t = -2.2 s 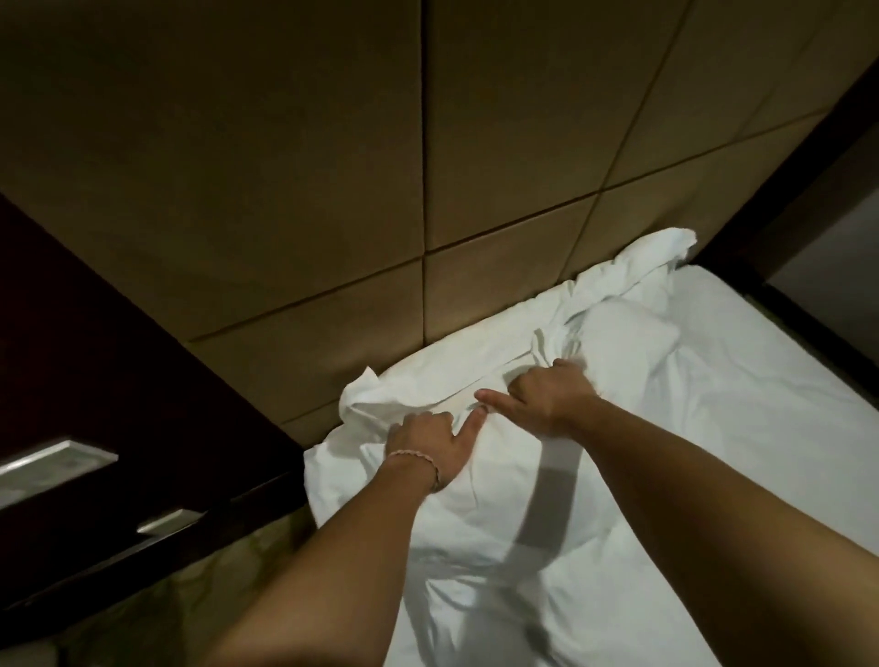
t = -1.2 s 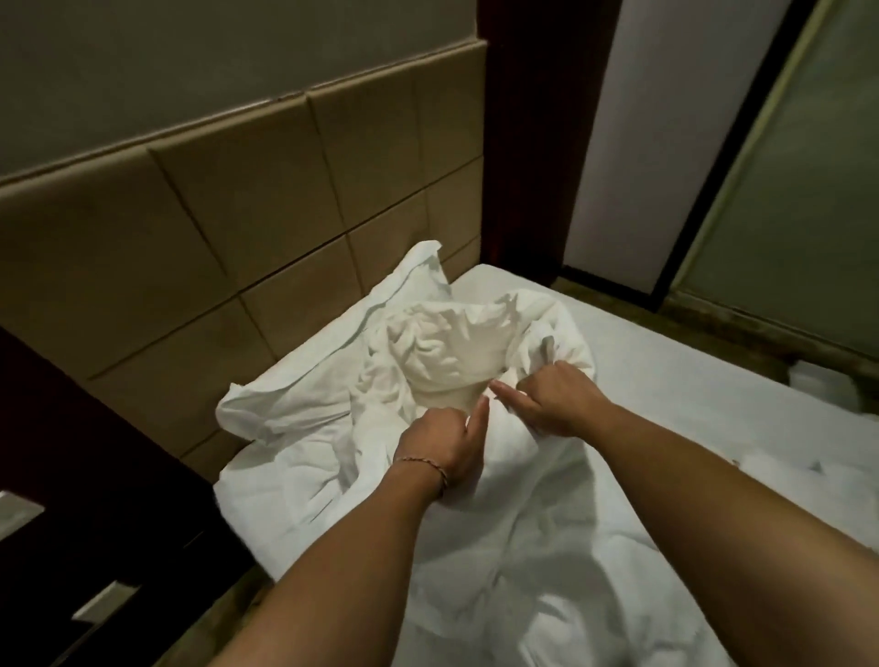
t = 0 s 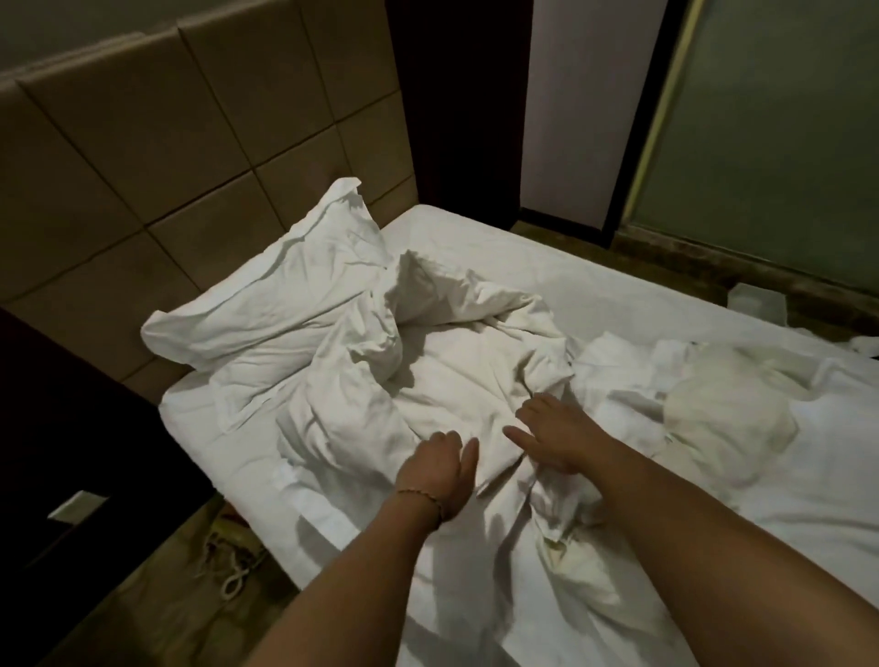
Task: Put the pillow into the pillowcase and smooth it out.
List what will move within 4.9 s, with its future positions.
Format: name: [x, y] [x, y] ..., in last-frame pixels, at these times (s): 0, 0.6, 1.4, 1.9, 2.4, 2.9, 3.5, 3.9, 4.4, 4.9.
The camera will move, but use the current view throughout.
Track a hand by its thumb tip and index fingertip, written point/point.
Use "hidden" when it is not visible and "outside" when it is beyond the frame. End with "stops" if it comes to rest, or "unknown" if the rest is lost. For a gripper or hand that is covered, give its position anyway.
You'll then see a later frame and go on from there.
soft white pillow in rumpled cover: [433, 406] [392, 374] [397, 376] [406, 375] [462, 399] [440, 407] [477, 383] [486, 378] [500, 366] [495, 368]
left hand: [473, 439]/[457, 457] [374, 348]/[337, 350] [377, 367]/[370, 363] [403, 380]/[398, 408] [518, 458]/[487, 489] [504, 462]/[477, 477] [511, 302]/[508, 294] [522, 300]/[501, 319] [539, 285]/[521, 301] [521, 287]/[509, 305]
right hand: [506, 427]/[519, 418] [380, 317]/[381, 283] [404, 333]/[425, 327] [423, 329]/[458, 337] [515, 368]/[549, 384] [521, 411]/[540, 423] [536, 308]/[562, 326] [548, 310]/[563, 335] [582, 317]/[585, 354] [567, 297]/[572, 319]

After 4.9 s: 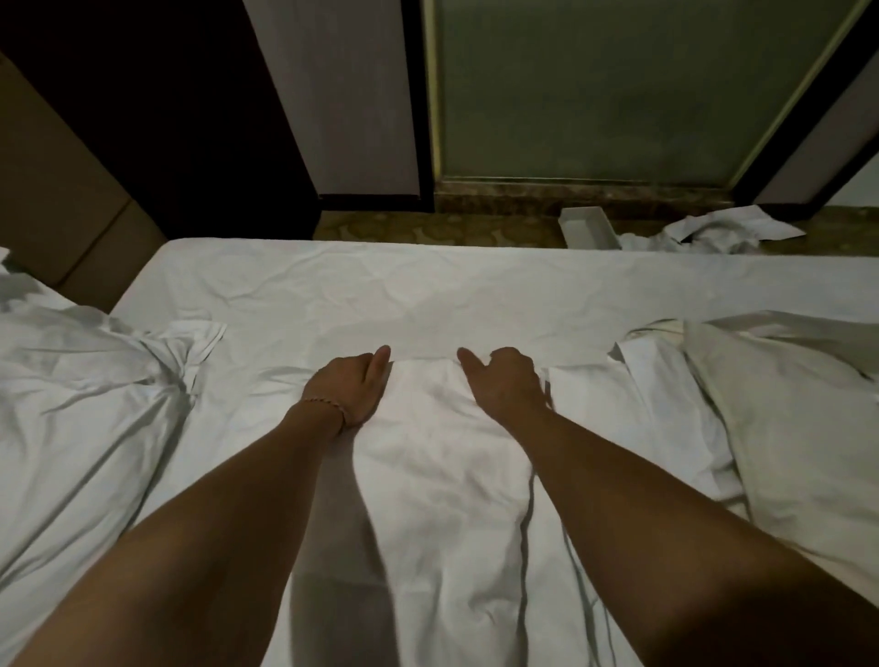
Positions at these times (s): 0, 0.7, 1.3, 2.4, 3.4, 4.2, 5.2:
soft white pillow in rumpled cover: [412, 509] [419, 513] [412, 529] outside outside outside [384, 623]
left hand: [388, 349]/[379, 376] [383, 333]/[361, 356] [497, 347]/[468, 379] [347, 600]/[329, 525] outside outside/[325, 607] [362, 559]/[360, 487]
right hand: [469, 344]/[486, 369] [527, 325]/[534, 352] [520, 378]/[531, 405] outside/[537, 656] outside outside/[489, 628] [460, 598]/[500, 524]

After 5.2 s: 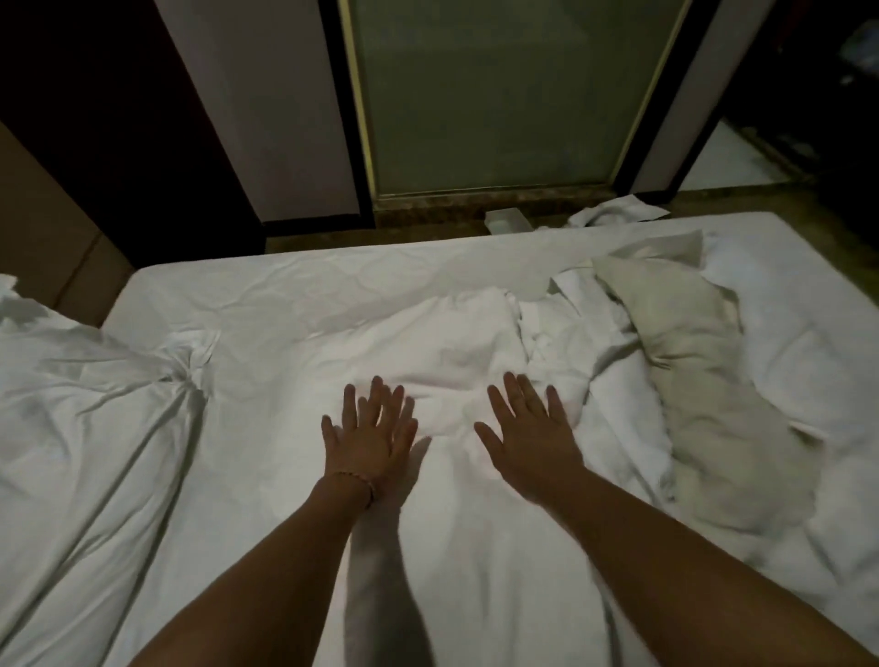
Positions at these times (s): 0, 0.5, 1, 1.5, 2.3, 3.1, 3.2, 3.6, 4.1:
soft white pillow in rumpled cover: [433, 461] [413, 510] stops
cream pillow insert: [707, 399] [707, 399] [631, 404] [630, 371] [641, 401] [557, 313] [546, 313] [570, 322] [572, 339]
white pillowcase: [797, 385] [767, 433] [754, 413] [744, 416] [786, 427] [664, 402] [644, 402] [676, 410] [697, 415]
left hand: [410, 420]/[396, 383] [692, 345]/[636, 314] [751, 360]/[702, 335] [782, 426]/[719, 396] [871, 461]/[839, 501] [625, 517]/[606, 566] [592, 511]/[577, 556] [679, 457]/[612, 487] [697, 483]/[689, 537]
right hand: [481, 422]/[494, 389] [775, 365]/[780, 328] [807, 395]/[753, 378] [798, 423]/[772, 407] [857, 372]/outside [589, 421]/[605, 404] [566, 425]/[581, 404] [592, 408]/[611, 417] [672, 392]/[685, 382]

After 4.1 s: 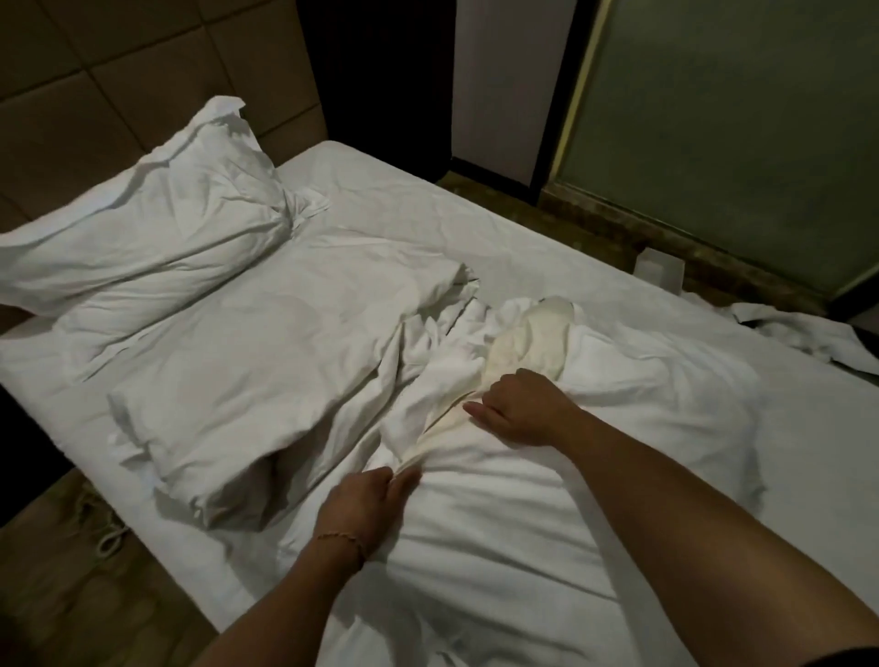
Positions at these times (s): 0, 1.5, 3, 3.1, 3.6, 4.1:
cream pillow insert: [515, 355] [386, 378] [459, 436] [442, 456] [437, 435] [420, 441]
white pillowcase: [563, 495] [478, 439] [586, 559] [576, 555] [518, 551] [504, 550]
left hand: [417, 468]/[390, 502] [305, 467]/[294, 507] [443, 558]/[400, 550] [444, 568]/[398, 555] [392, 495]/[368, 512] [373, 491]/[352, 511]
right hand: [466, 403]/[506, 417] [405, 334]/[452, 330] [485, 497]/[516, 504] [504, 533]/[533, 540] [463, 649]/[509, 625] [449, 650]/[485, 624]

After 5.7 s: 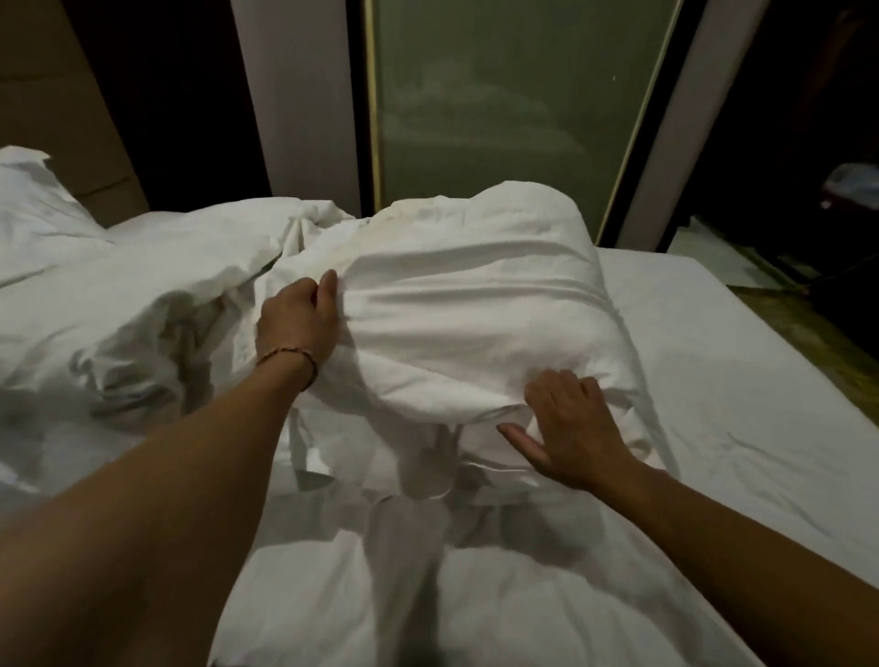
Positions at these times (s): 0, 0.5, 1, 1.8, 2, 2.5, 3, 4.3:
cream pillow insert: [385, 220] [335, 314] hidden hidden hidden hidden [338, 286] [391, 228]
white pillowcase: [460, 330] [476, 367] [456, 361] [464, 384] [471, 376] [448, 357] [446, 359] [511, 227]
left hand: [327, 269]/[321, 314] [381, 331]/[359, 367] [318, 265]/[299, 304] [381, 265]/[329, 249] [395, 282]/[358, 281] [313, 203]/[307, 226] [329, 299]/[325, 329] [454, 191]/[437, 230]
right hand: [507, 419]/[537, 401] [538, 443]/[573, 398] [574, 417]/[598, 396] [542, 403]/[567, 371] [525, 416]/[556, 383] [557, 351]/[578, 366] [521, 341]/[527, 329] [433, 199]/[437, 213]

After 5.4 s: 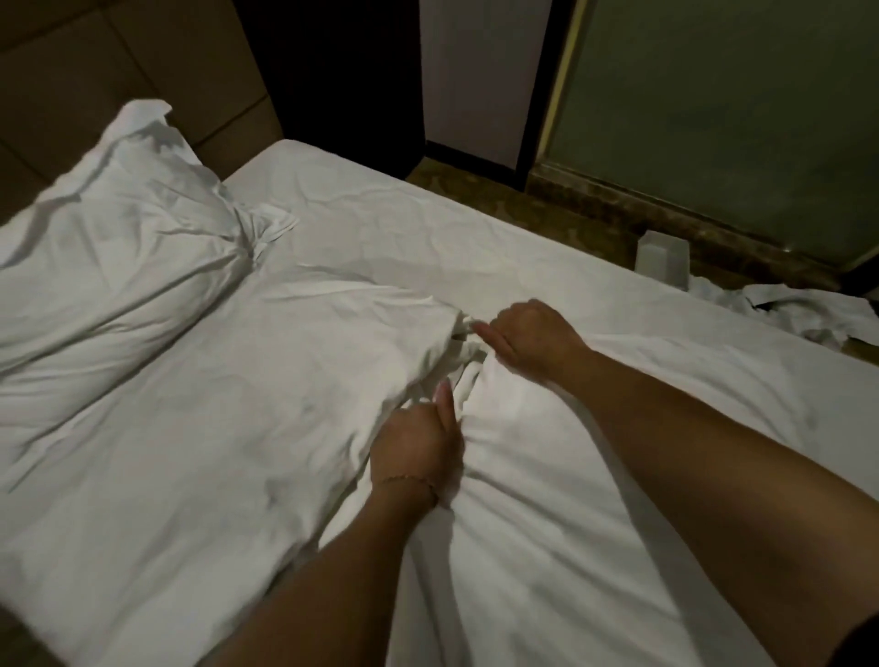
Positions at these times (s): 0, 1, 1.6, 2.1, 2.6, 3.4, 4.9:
cream pillow insert: hidden [486, 486] [441, 586] [443, 551] [411, 576] [426, 577] [383, 624]
white pillowcase: [591, 509] [608, 558] [618, 596] [609, 593] [568, 656] [589, 647] outside
left hand: [445, 381]/[438, 404] [468, 520]/[463, 576] [477, 624]/outside [453, 574]/[472, 624] [409, 638]/outside [424, 629]/outside outside
right hand: [473, 322]/[501, 341] [515, 422]/[510, 405] [505, 422]/[493, 391] [494, 418]/[487, 390] [481, 401]/[477, 376] [480, 427]/[501, 432] [451, 494]/[485, 482]

